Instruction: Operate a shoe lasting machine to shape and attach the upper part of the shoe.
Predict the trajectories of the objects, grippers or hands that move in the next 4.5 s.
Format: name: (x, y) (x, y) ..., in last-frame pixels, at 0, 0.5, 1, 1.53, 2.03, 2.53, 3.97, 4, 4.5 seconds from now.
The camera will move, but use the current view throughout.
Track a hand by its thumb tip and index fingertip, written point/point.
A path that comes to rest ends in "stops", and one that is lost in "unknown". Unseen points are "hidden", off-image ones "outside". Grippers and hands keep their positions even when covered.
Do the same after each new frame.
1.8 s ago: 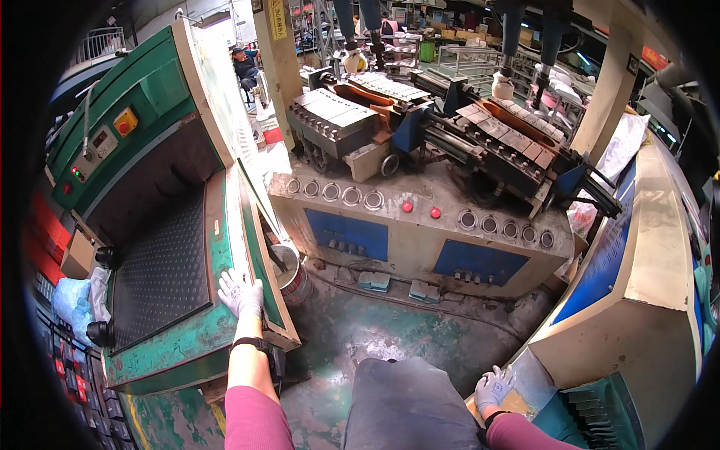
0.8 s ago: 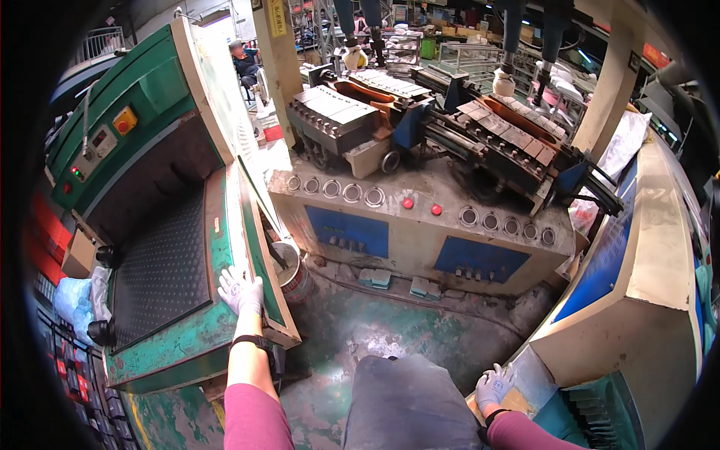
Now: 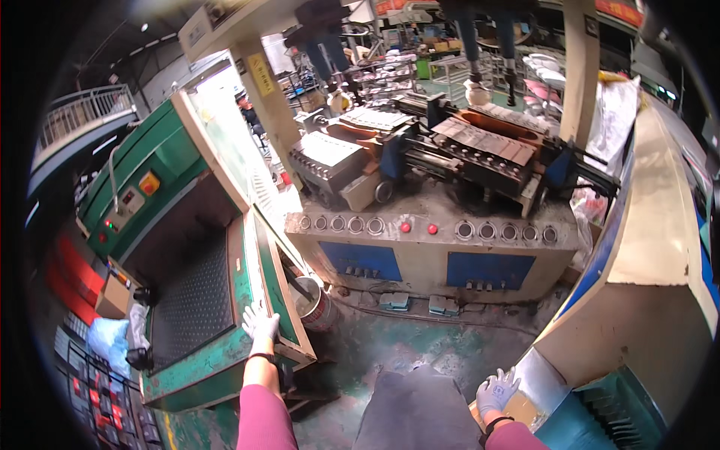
left hand: (279, 317)/(253, 301) (282, 332)/(254, 316) (288, 331)/(253, 315) (289, 331)/(254, 315) (285, 330)/(253, 315) (282, 325)/(259, 314) (279, 325)/(257, 312) unknown

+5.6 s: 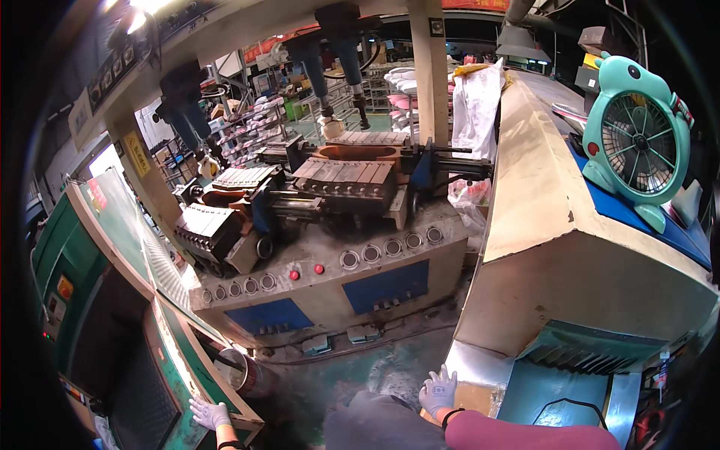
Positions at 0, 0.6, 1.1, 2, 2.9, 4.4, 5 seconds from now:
left hand: (221, 408)/(193, 396) (212, 403)/(196, 397) (209, 407)/(195, 399) (211, 394)/(205, 396) (215, 401)/(198, 392) stops

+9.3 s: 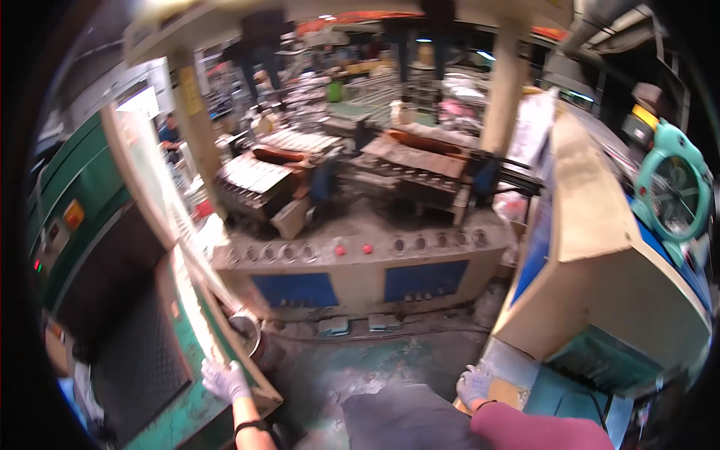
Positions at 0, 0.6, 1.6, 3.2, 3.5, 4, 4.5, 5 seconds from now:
right hand: (463, 380)/(464, 378) (465, 378)/(467, 377) (464, 379)/(465, 378) (473, 373)/(476, 361) (474, 369)/(477, 365) (262, 374)/(251, 368) (228, 357)/(215, 349) unknown

